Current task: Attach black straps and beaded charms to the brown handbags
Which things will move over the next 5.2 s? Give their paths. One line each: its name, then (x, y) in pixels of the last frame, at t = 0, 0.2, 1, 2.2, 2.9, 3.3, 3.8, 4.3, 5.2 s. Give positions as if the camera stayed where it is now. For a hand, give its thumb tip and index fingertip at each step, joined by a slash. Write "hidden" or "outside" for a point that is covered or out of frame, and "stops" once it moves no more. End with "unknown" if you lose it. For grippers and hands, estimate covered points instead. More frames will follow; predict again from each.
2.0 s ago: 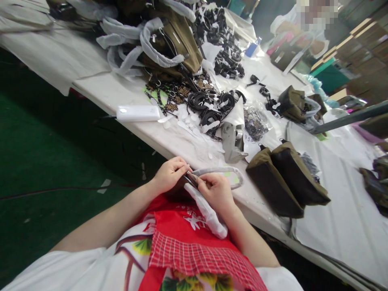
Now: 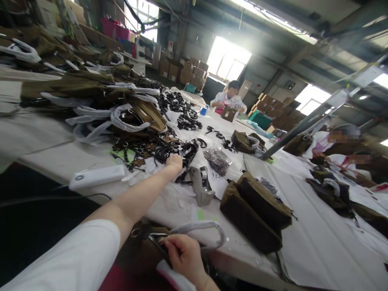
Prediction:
brown handbag with wrapped handles: (149, 255) (148, 253) (148, 249) (142, 246) (151, 245) (151, 247) (150, 248) (153, 253) (149, 255)
coiled black strap: (177, 162) (179, 163) (168, 199) (166, 199) (166, 199) (166, 199) (166, 199) (166, 199) (173, 198)
left hand: (187, 164)/(184, 159) (186, 163)/(183, 159) (172, 191)/(185, 185) (145, 213)/(149, 210) (163, 207)/(162, 197) (162, 216)/(162, 220) (162, 222)/(162, 229) (163, 225)/(162, 234) (168, 199)/(165, 196)
right hand: (167, 243)/(160, 246) (173, 240)/(166, 241) (167, 232)/(163, 237) (152, 220)/(151, 225) (168, 209)/(170, 216) (164, 225)/(168, 219) (163, 227)/(162, 227) (160, 230)/(160, 235) unknown

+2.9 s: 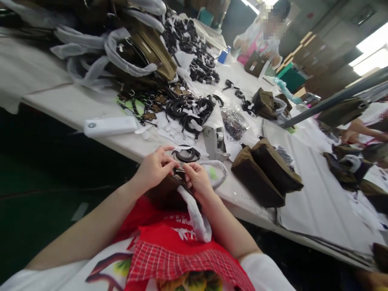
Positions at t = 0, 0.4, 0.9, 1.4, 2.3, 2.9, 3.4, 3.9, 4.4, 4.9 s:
brown handbag with wrapped handles: (170, 191) (170, 192) (169, 193) (172, 197) (169, 198) (167, 198) (161, 197) (155, 192) (148, 196) (168, 196)
beaded charm: hidden hidden hidden hidden hidden hidden hidden (133, 108) (140, 114) (191, 168)
left hand: (178, 161)/(176, 152) (178, 170)/(178, 173) (179, 175)/(179, 180) (179, 177)/(179, 184) (185, 154)/(181, 152) unknown
right hand: (184, 164)/(185, 170) (181, 177)/(184, 172) (180, 178)/(178, 178) (177, 180)/(177, 184) unknown

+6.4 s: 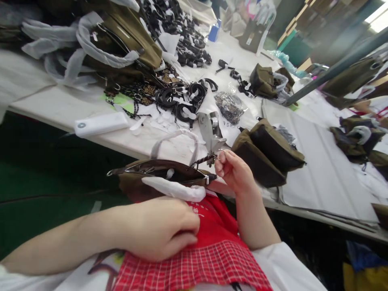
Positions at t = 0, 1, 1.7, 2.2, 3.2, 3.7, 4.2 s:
brown handbag with wrapped handles: (161, 179) (160, 178) (158, 174) (158, 174) (155, 178) (179, 173) (310, 108)
beaded charm: (205, 159) (188, 180) (190, 177) (192, 174) hidden hidden hidden
left hand: (197, 229)/(194, 235) (194, 161)/(191, 163) (187, 168)/(186, 174) (184, 168)/(180, 176) (178, 179)/(183, 180) unknown
right hand: (225, 154)/(224, 162) (189, 179)/(192, 186) (193, 174)/(194, 178) (198, 170)/(194, 175) (190, 166)/(189, 179) (181, 181)/(184, 178) (353, 121)/(341, 124)

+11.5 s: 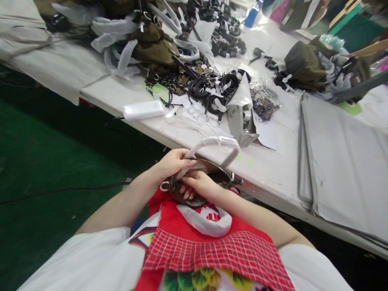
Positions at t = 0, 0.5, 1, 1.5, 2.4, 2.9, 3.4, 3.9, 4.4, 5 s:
brown handbag with wrapped handles: (200, 184) (201, 182) (202, 184) (199, 184) (192, 179) (196, 175) (195, 176) (198, 169) (194, 176) (195, 177)
green sticker: (249, 162) (249, 162) (249, 162) (249, 162) (249, 162) (249, 162) (249, 162) (249, 163) (203, 167) hidden
left hand: (198, 163)/(195, 161) (197, 164)/(195, 158) (202, 166)/(200, 162) (204, 167)/(200, 166) (182, 170)/(188, 168) (193, 160)/(197, 157) (193, 160)/(196, 155) (192, 156)/(195, 152) (196, 159)/(198, 155) (200, 161)/(202, 157)
right hand: (183, 181)/(179, 185) (186, 181)/(187, 176) (184, 184)/(182, 184) (193, 178)/(190, 181) (204, 174)/(204, 178) (192, 179)/(190, 179) (202, 180)/(202, 180) (252, 166)/(246, 162) (210, 168)/(205, 168) (197, 168)/(196, 172)

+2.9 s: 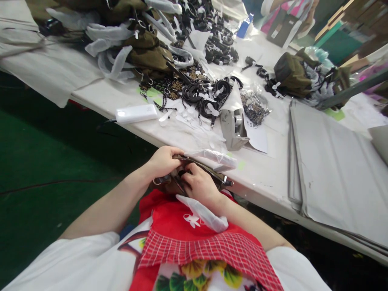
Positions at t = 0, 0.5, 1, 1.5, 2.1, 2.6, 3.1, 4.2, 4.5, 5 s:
brown handbag with wrapped handles: (188, 178) (187, 180) (190, 173) (186, 179) (188, 180) (190, 178) (188, 179) (192, 185) (187, 179) (203, 181)
green sticker: (241, 166) (241, 166) (241, 166) (195, 170) hidden hidden hidden hidden hidden hidden
left hand: (185, 163)/(189, 160) (185, 163)/(188, 158) (185, 159)/(188, 155) (188, 162)/(191, 158) (192, 165)/(195, 160) (191, 164)/(193, 158) (190, 169)/(192, 166) (195, 170)/(194, 174) (196, 186)/(199, 190) (221, 167)/(214, 175)
right hand: (184, 183)/(182, 182) (193, 183)/(194, 183) (244, 168)/(239, 165) (202, 171)/(197, 171) (190, 172)/(189, 176) (194, 177)/(190, 176) (188, 174)/(182, 177) (199, 176)/(199, 183) (203, 169)/(197, 169) (228, 155)/(226, 152)

